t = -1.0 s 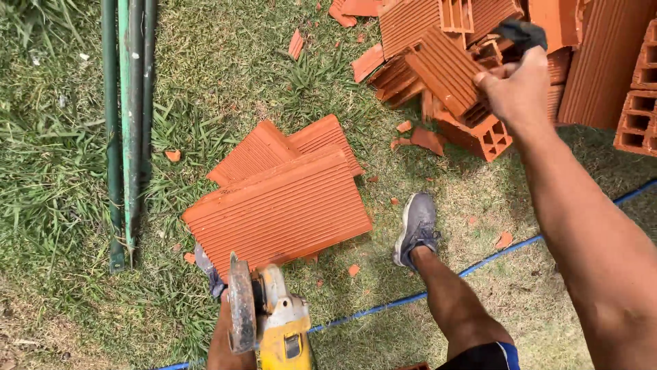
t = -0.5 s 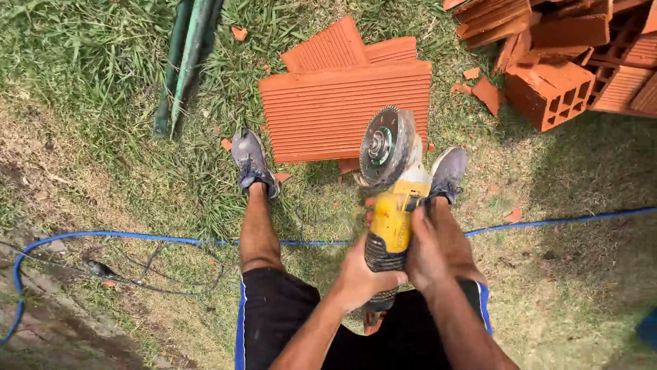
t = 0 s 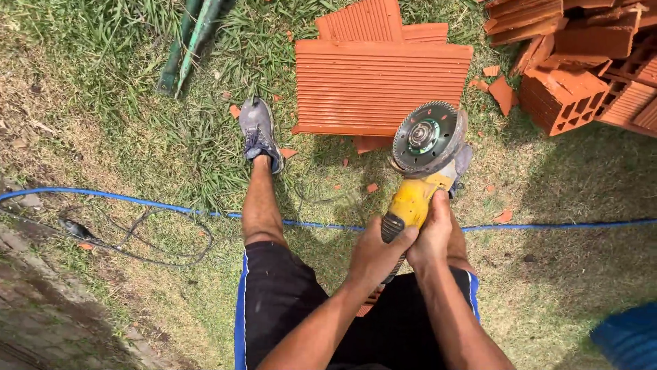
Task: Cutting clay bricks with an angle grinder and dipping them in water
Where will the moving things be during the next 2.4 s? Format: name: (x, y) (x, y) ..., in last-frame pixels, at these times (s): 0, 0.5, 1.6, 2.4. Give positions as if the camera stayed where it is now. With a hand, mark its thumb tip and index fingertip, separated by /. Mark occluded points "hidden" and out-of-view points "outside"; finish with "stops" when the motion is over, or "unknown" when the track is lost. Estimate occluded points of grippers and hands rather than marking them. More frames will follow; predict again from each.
yellow angle grinder: (416, 190) (410, 196) (399, 213) (393, 207)
left hand: (425, 231)/(401, 228) (422, 235)/(394, 232) (403, 241)/(384, 246) (402, 236)/(381, 237)
right hand: (439, 189)/(421, 182) (420, 187)/(423, 199) (405, 203)/(402, 207) (412, 201)/(414, 215)

